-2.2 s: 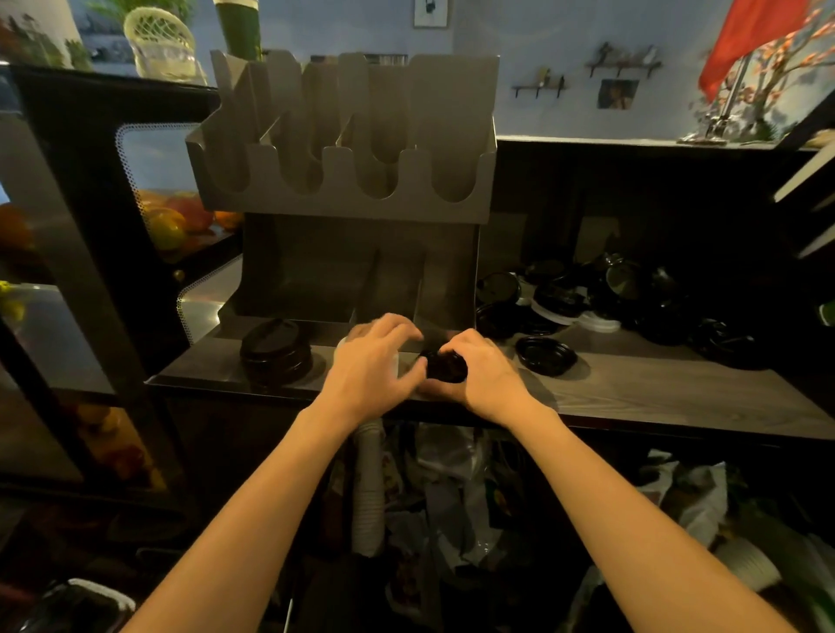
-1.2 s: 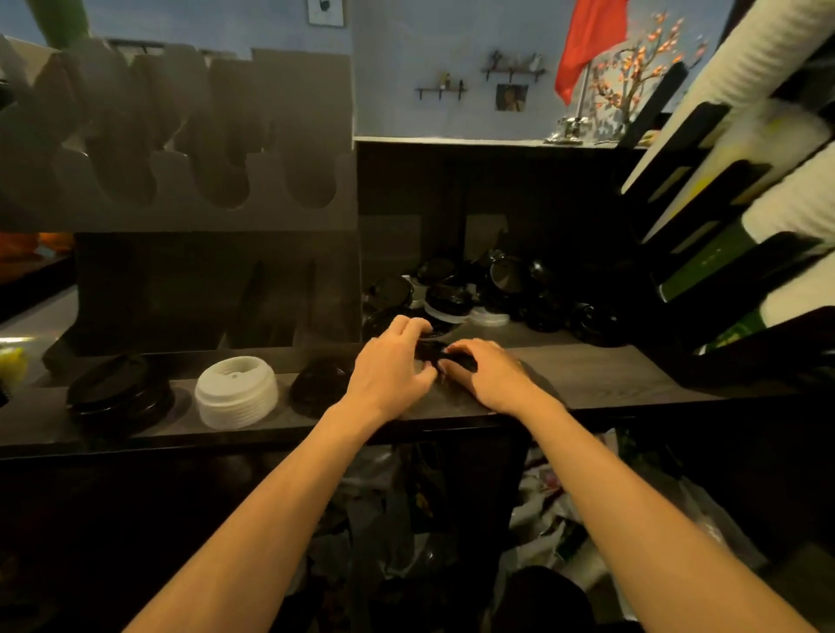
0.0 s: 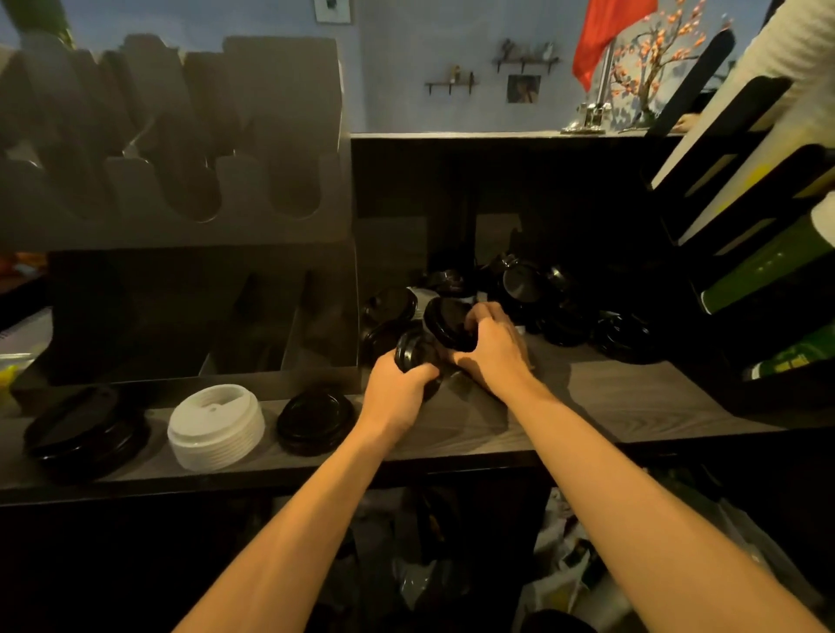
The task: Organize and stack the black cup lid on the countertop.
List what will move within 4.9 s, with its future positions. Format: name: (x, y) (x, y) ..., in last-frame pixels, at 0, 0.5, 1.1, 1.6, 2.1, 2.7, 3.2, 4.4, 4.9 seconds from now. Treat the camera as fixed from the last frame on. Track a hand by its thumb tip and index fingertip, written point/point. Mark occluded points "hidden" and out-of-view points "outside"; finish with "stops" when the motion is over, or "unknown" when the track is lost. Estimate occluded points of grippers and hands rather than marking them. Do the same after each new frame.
small black cup lid: (416, 352) (401, 351) (406, 349) (404, 352) (390, 348) (380, 347) (395, 352) (397, 357) (387, 353)
large black cup lid: (450, 322) (445, 332) (479, 340) (486, 334) (492, 376) stops
small black cup lid: hidden hidden (446, 359) (446, 359) (446, 359) (453, 336) (415, 355) (400, 355) (388, 351)
small black cup lid: hidden hidden hidden hidden hidden hidden hidden (439, 333) (431, 307)
left hand: (435, 368)/(437, 358) (438, 343)/(403, 327) (435, 353)/(406, 327) (436, 370)/(420, 333) (420, 354)/(398, 331) (399, 313)/(408, 315) (376, 318)/(420, 318) (409, 345)/(407, 327) (398, 341)/(388, 319)
right hand: (450, 349)/(467, 322) (440, 367)/(459, 346) (462, 351)/(490, 313) (491, 323)/(494, 320) (496, 344)/(506, 324) (430, 349)/(452, 299) (401, 378)/(404, 316) (423, 362)/(441, 319) (445, 315)/(446, 291)

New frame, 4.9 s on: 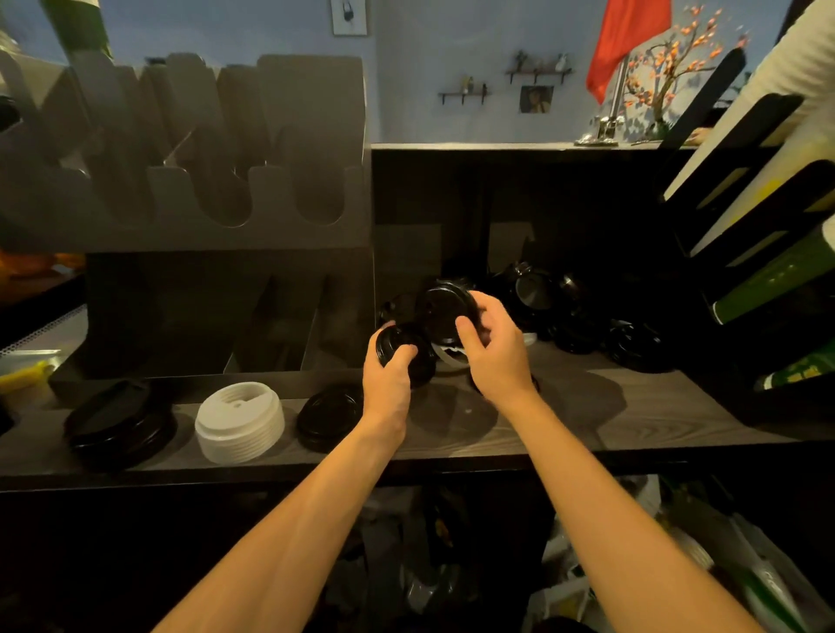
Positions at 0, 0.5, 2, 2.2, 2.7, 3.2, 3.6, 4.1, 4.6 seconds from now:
small black cup lid: (403, 355) (416, 353) (333, 388) (326, 387) (334, 403) (337, 402) (352, 404) (343, 415) (337, 411)
small black cup lid: (446, 312) (420, 350) (334, 382) (327, 381) (335, 396) (338, 395) (353, 398) (344, 409) (338, 405)
left hand: (414, 344)/(404, 322) (434, 331)/(423, 330) (310, 372)/(305, 347) (311, 377)/(296, 350) (320, 402)/(316, 387) (334, 399)/(319, 401) (350, 403)/(341, 383) (348, 418)/(341, 399) (342, 422)/(339, 395)
right hand: (460, 319)/(461, 297) (441, 348)/(439, 322) (348, 372)/(357, 354) (343, 367)/(353, 358) (340, 383)/(357, 387) (345, 382)/(368, 415) (360, 379)/(362, 388) (348, 388)/(356, 391) (350, 389)/(351, 393)

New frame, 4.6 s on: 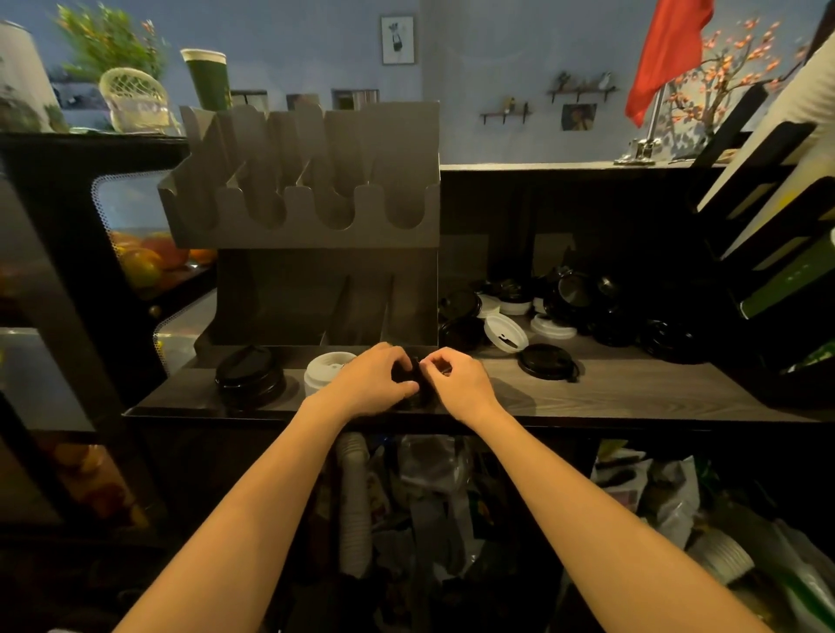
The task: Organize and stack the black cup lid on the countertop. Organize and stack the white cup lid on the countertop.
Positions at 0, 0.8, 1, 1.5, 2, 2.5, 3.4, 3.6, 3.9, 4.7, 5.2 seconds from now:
large black cup lid: (547, 362) (547, 362) (550, 356) (551, 355) (554, 357) (543, 367) (499, 347) (491, 338) (487, 338) (313, 329) (250, 351)
white cup lid: (505, 333) (509, 332) (518, 334) (523, 317) (512, 349) (509, 357) (508, 362) (507, 363) (507, 358) (380, 336) (307, 352)
left hand: (417, 381)/(413, 362) (498, 348)/(497, 321) (516, 355)/(521, 320) (512, 318)/(512, 316) (507, 333)/(506, 313) (537, 379)/(492, 323) (507, 348)/(492, 327) (490, 333)/(478, 324) (478, 332)/(464, 328) (313, 317)/(290, 294) (254, 337)/(236, 320)
right hand: (423, 357)/(422, 362) (522, 344)/(534, 322) (530, 364)/(566, 325) (527, 362)/(560, 330) (531, 366)/(546, 335) (526, 381)/(526, 343) (477, 375)/(505, 305) (480, 373)/(505, 309) (481, 371)/(507, 310) (363, 349)/(397, 308) (291, 363)/(335, 345)

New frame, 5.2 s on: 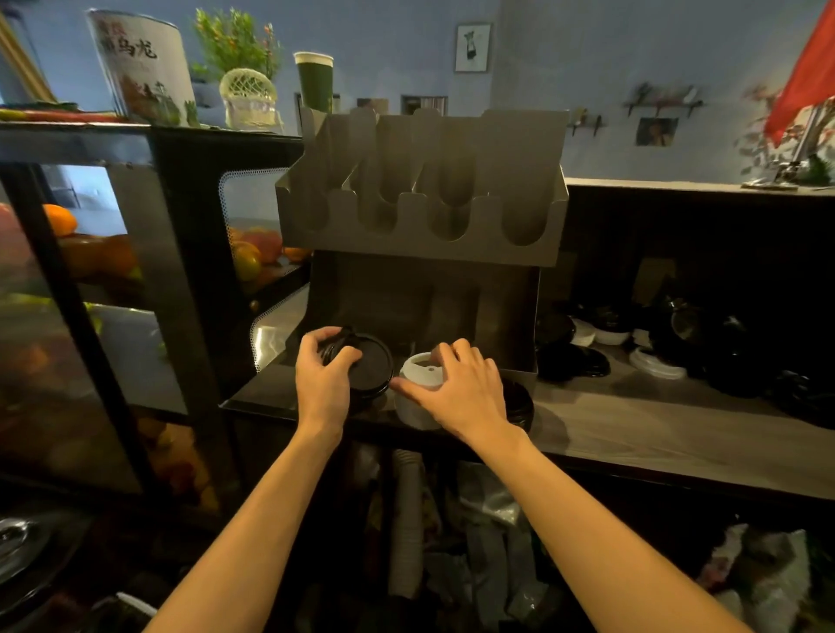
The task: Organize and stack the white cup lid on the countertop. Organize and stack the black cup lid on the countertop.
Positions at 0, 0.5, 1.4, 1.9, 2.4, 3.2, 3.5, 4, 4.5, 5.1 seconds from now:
large black cup lid: (360, 363) (365, 366) (368, 364) (373, 346) (345, 369) (339, 372) (338, 367) (328, 378) stops
left hand: (357, 346)/(341, 326) (357, 348)/(344, 328) (364, 347)/(352, 325) (320, 328)/(311, 311) (367, 395)/(313, 338) (361, 400)/(318, 349) (355, 387)/(316, 341) (414, 327)/(404, 302) (603, 337)/(595, 314) (684, 354)/(653, 327)
right hand: (393, 377)/(432, 362) (400, 390)/(437, 348) (395, 394)/(436, 349) (357, 360)/(371, 318) (327, 369)/(356, 339) (315, 380)/(344, 341) (323, 365)/(343, 336) (446, 321)/(443, 312) (633, 337)/(632, 322) (699, 373)/(747, 332)

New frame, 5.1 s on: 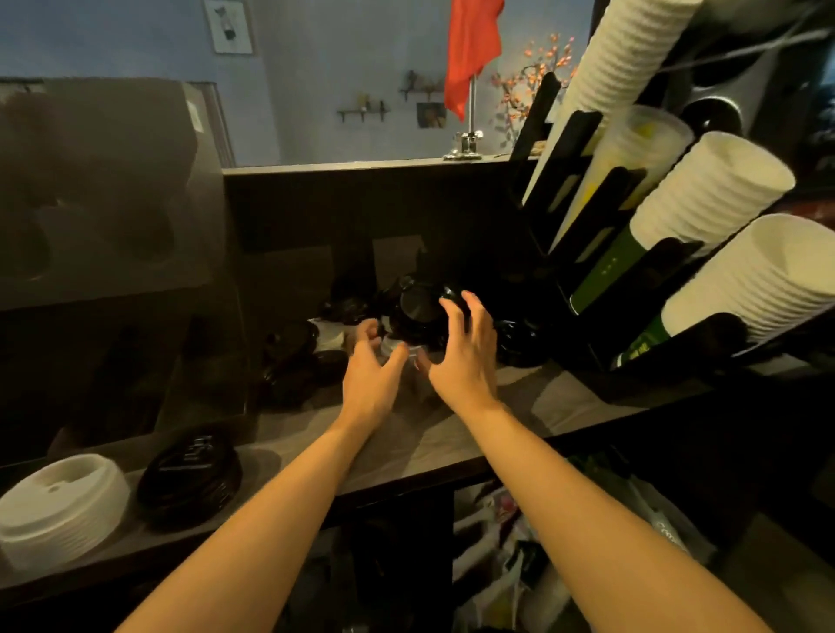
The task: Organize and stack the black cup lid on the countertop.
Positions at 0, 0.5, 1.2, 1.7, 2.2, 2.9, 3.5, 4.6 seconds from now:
bunch of black cup lids: (417, 305) (414, 309) (402, 324) (386, 340) (347, 377) (336, 380) (321, 374) (307, 360)
black cup lid: hidden hidden hidden (422, 344) (386, 379) (387, 359) (381, 344) (317, 352)
left hand: (401, 339)/(374, 316) (398, 307)/(372, 305) (385, 315)/(365, 310) (379, 333)/(360, 324) (343, 377)/(331, 374) (331, 358)/(328, 368) (306, 356)/(311, 361) (280, 361)/(294, 364)
right hand: (421, 353)/(447, 302) (417, 336)/(450, 280) (403, 353)/(432, 293) (404, 361)/(414, 311) (373, 393)/(384, 345) (374, 377)/(411, 318) (366, 378)/(406, 318) (298, 378)/(339, 319)

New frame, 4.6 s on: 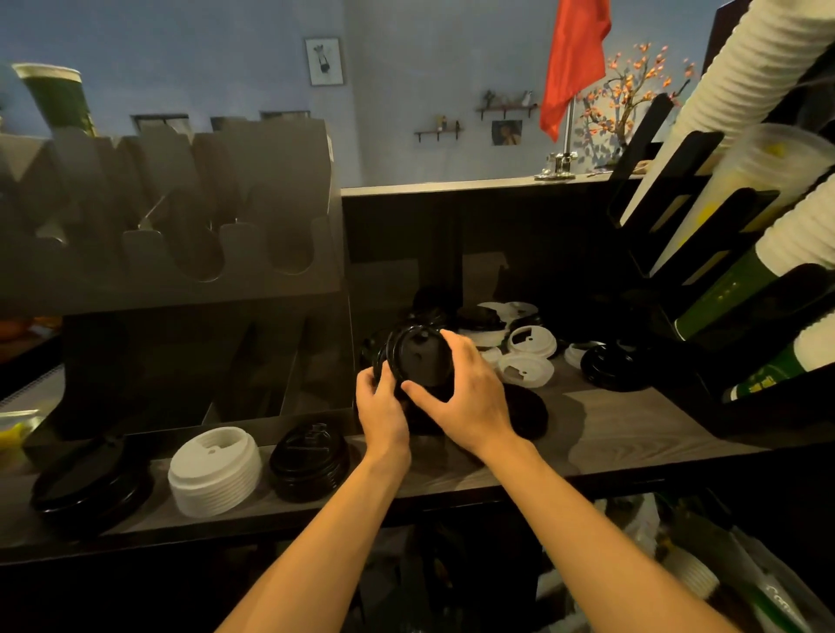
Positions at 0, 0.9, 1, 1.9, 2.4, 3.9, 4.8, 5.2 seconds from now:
bunch of black cup lids: (410, 364) (422, 366) (426, 367) (433, 373) (438, 384) (425, 372) (422, 379) (405, 368)
large black cup lid: (524, 411) (524, 411) (524, 411) (524, 411) (505, 409) (498, 411) (498, 408) (459, 367)
left hand: (386, 363)/(397, 367) (424, 365)/(415, 356) (426, 368)/(417, 357) (440, 372)/(428, 364) (446, 375)/(434, 373) (433, 372)/(421, 370) (428, 374)/(419, 374) (415, 361)/(415, 366)
right hand: (405, 380)/(441, 329) (442, 362)/(448, 333) (448, 360)/(448, 334) (453, 329)/(443, 325) (486, 423)/(499, 374) (474, 423)/(492, 370) (476, 430)/(492, 366) (444, 367)/(459, 339)

